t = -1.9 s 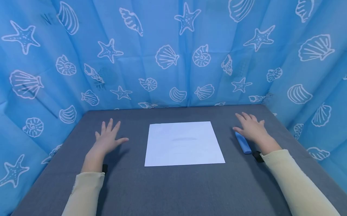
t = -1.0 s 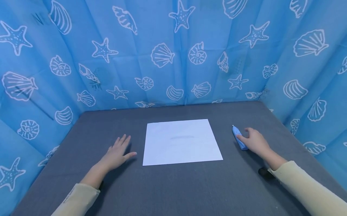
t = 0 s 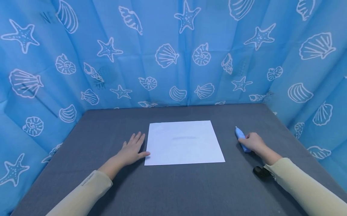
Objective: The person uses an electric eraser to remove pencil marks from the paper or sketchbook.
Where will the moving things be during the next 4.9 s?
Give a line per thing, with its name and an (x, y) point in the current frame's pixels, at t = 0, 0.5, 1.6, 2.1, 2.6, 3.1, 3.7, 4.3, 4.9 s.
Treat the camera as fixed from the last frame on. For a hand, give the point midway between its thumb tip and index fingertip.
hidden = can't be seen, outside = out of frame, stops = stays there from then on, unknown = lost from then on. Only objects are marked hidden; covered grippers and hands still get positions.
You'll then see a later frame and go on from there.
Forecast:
light blue electric eraser: (242, 139) (241, 132) (235, 123) (235, 123) (227, 123) (224, 121) (215, 123) (212, 128) (211, 129)
right hand: (247, 142) (244, 132) (242, 123) (242, 119) (236, 120) (222, 119) (213, 122) (208, 129) (207, 133)

